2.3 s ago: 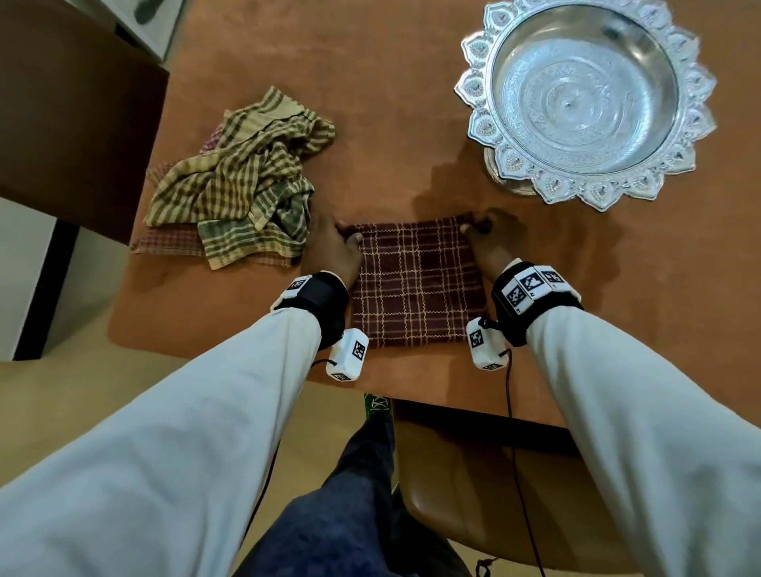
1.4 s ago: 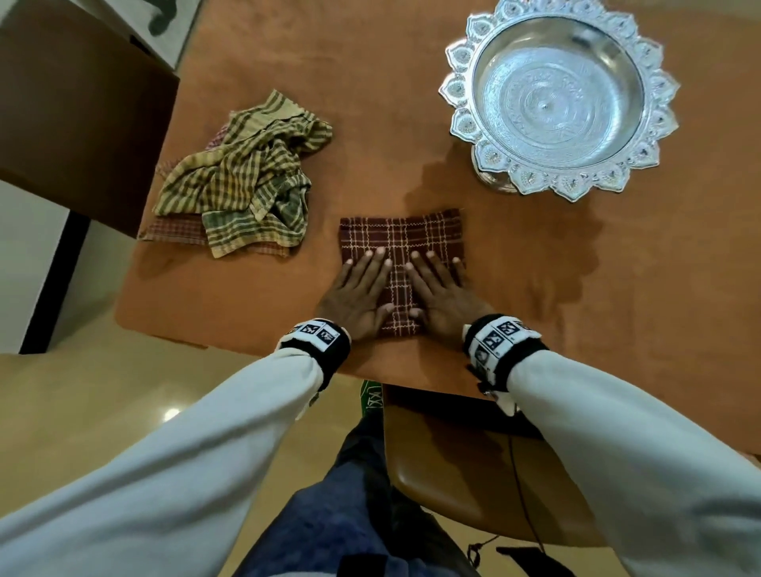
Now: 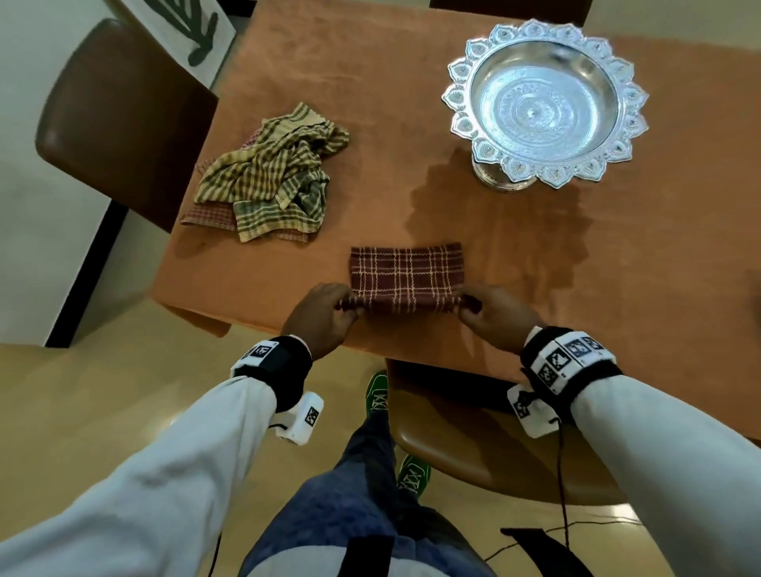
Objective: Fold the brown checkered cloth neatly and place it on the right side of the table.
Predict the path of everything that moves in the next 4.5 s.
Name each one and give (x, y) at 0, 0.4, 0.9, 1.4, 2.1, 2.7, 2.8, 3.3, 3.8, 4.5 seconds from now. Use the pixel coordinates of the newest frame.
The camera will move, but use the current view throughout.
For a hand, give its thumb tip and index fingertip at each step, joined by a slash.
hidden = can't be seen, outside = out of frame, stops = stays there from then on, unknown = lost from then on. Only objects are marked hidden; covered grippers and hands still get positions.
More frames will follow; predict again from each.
brown checkered cloth: (407, 281) (405, 275) (406, 273) (406, 272) (395, 275) (405, 272) (397, 281) (395, 280) (393, 265) (389, 254)
left hand: (357, 311)/(354, 308) (358, 262)/(347, 268) (358, 260)/(346, 264) (379, 266)/(365, 248) (361, 284)/(356, 253) (369, 225)/(378, 197) (370, 256)/(392, 230) (376, 321)/(390, 289) (370, 299)/(387, 279) (370, 257)/(365, 258)
right hand: (459, 308)/(449, 301) (451, 258)/(453, 253) (453, 249)/(461, 252) (441, 248)/(462, 227) (420, 278)/(424, 244) (427, 291)/(437, 297) (415, 303)/(425, 317) (434, 313)/(399, 283) (426, 312)/(401, 277) (407, 243)/(409, 261)

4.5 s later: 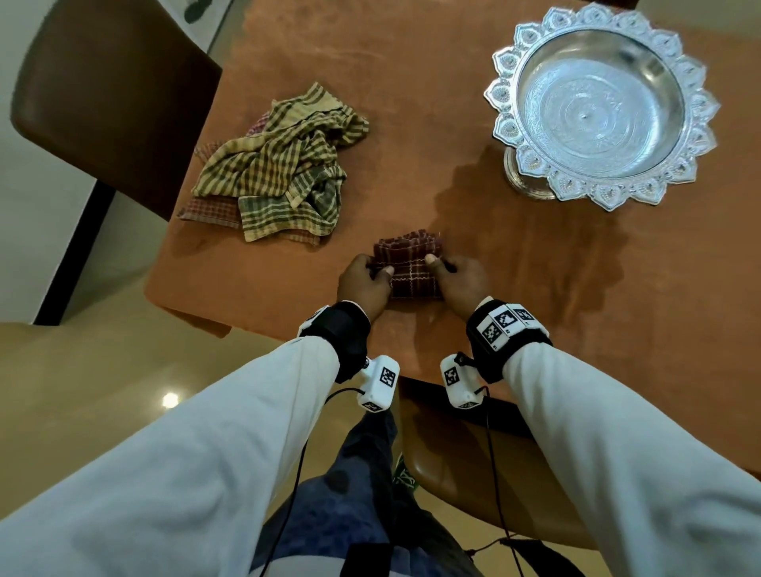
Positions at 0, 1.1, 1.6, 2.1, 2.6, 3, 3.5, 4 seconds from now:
brown checkered cloth: (409, 265) (400, 240) (435, 251) (691, 379) outside outside outside outside
left hand: (388, 267)/(383, 267) (393, 248)/(376, 248) (421, 242)/(397, 231) (569, 305)/(563, 289) outside/(754, 337) outside outside outside
right hand: (430, 255)/(431, 274) (399, 272)/(409, 230) (434, 259)/(462, 214) (603, 327)/(601, 299) outside outside outside outside

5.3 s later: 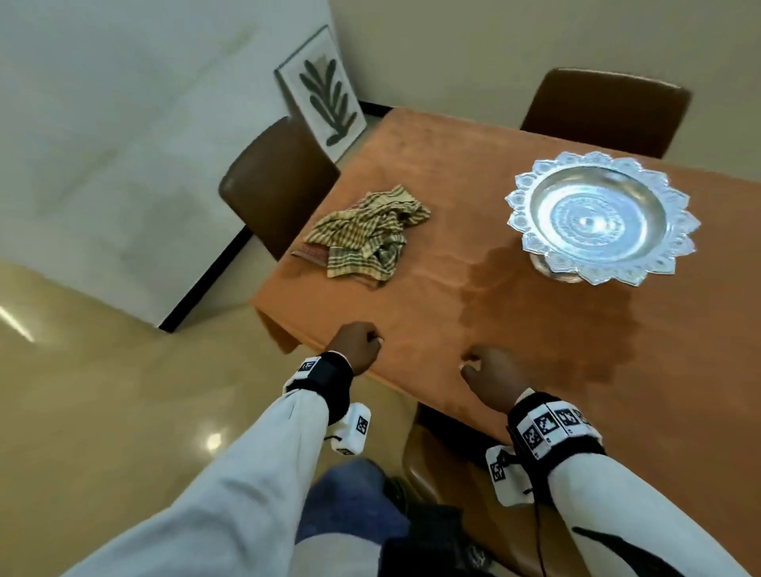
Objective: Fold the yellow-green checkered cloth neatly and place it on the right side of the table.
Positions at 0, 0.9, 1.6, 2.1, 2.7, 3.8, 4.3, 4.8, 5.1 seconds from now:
yellow-green checkered cloth: (360, 222) (396, 234) (401, 251) (476, 349) (483, 328) (447, 345) (444, 293) (531, 201) (481, 295)
left hand: (380, 340)/(379, 342) (351, 220)/(350, 219) (408, 226)/(393, 226) (450, 283)/(463, 281) (465, 270)/(475, 272) (469, 295)/(453, 308) (371, 235)/(374, 234) (343, 144)/(352, 149) (348, 311)/(348, 305)
right hand: (462, 364)/(463, 356) (404, 341)/(422, 294) (412, 315)/(441, 284) (489, 321)/(480, 305) (477, 297)/(472, 272) (480, 328)/(471, 299) (521, 307)/(533, 307) (674, 241)/(649, 218) (574, 406)/(558, 397)

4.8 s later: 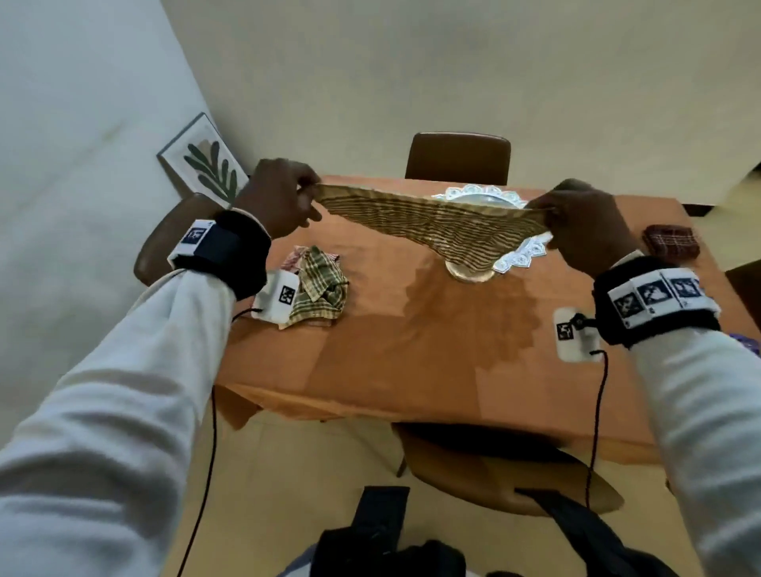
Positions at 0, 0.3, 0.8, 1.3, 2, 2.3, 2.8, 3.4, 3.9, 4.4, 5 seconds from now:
yellow-green checkered cloth: (440, 225) (433, 320) (430, 375) (434, 276) (436, 371) (429, 360) (424, 359) (420, 358) (424, 359) (423, 357) (432, 335)
left hand: (315, 194)/(325, 196) (334, 337)/(332, 333) (333, 408)/(332, 415) (334, 254)/(337, 256) (342, 390)/(343, 393) (353, 333)/(346, 345) (356, 326)/(348, 330) (403, 361)/(391, 335) (398, 391)/(392, 362) (373, 379)/(347, 370) (359, 297)/(359, 291)
right hand: (550, 220)/(532, 210) (528, 354)/(516, 351) (516, 405)/(509, 405) (533, 255)/(524, 247) (522, 395)/(516, 391) (506, 340)/(502, 338) (493, 324)/(488, 324) (425, 358)/(435, 335) (442, 388)/(445, 366) (480, 338)/(475, 323) (477, 318)/(479, 320)

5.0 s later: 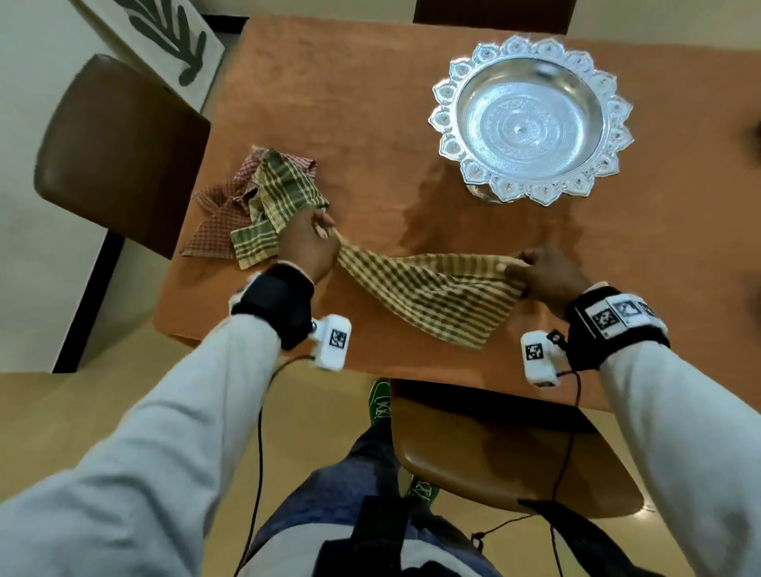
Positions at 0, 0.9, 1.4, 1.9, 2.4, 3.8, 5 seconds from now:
yellow-green checkered cloth: (434, 294) (414, 259) (410, 283) (410, 301) (410, 300) (407, 279) (409, 290)
left hand: (334, 241)/(335, 232) (393, 310)/(382, 324) (354, 354)/(380, 346) (369, 365)/(363, 360) (368, 282)/(363, 294) (398, 326)/(401, 294) (362, 331)/(365, 318)
right hand: (498, 269)/(502, 272) (452, 327)/(450, 324) (452, 351)/(457, 345) (460, 368)/(459, 362) (457, 283)/(453, 279) (403, 329)/(408, 295) (454, 327)/(438, 312)

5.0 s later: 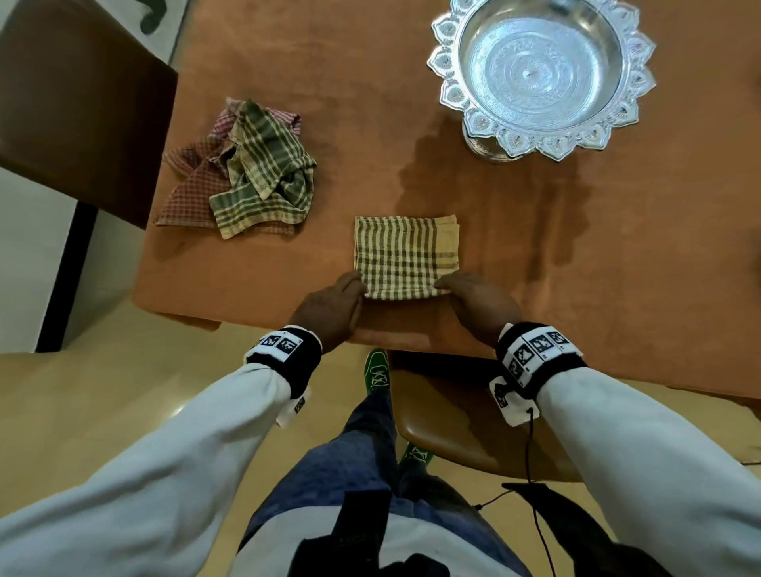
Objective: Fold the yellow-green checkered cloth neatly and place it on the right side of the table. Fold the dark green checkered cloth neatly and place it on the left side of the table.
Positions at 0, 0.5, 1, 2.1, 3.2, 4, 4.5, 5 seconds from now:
yellow-green checkered cloth: (407, 258) (407, 242) (405, 238) (404, 241) (398, 259) (581, 254) (573, 235) (586, 221)
left hand: (359, 303)/(361, 290) (360, 219)/(354, 224) (351, 219)/(343, 214) (372, 235)/(348, 215) (391, 256)/(383, 266) (572, 246)/(565, 235) (547, 244)/(545, 220) (521, 250)/(507, 241)
right hand: (454, 296)/(438, 281) (458, 234)/(456, 222) (460, 226)/(457, 215) (448, 239)/(437, 219) (411, 255)/(412, 255) (603, 254)/(597, 249) (597, 238)/(591, 227) (572, 252)/(570, 236)

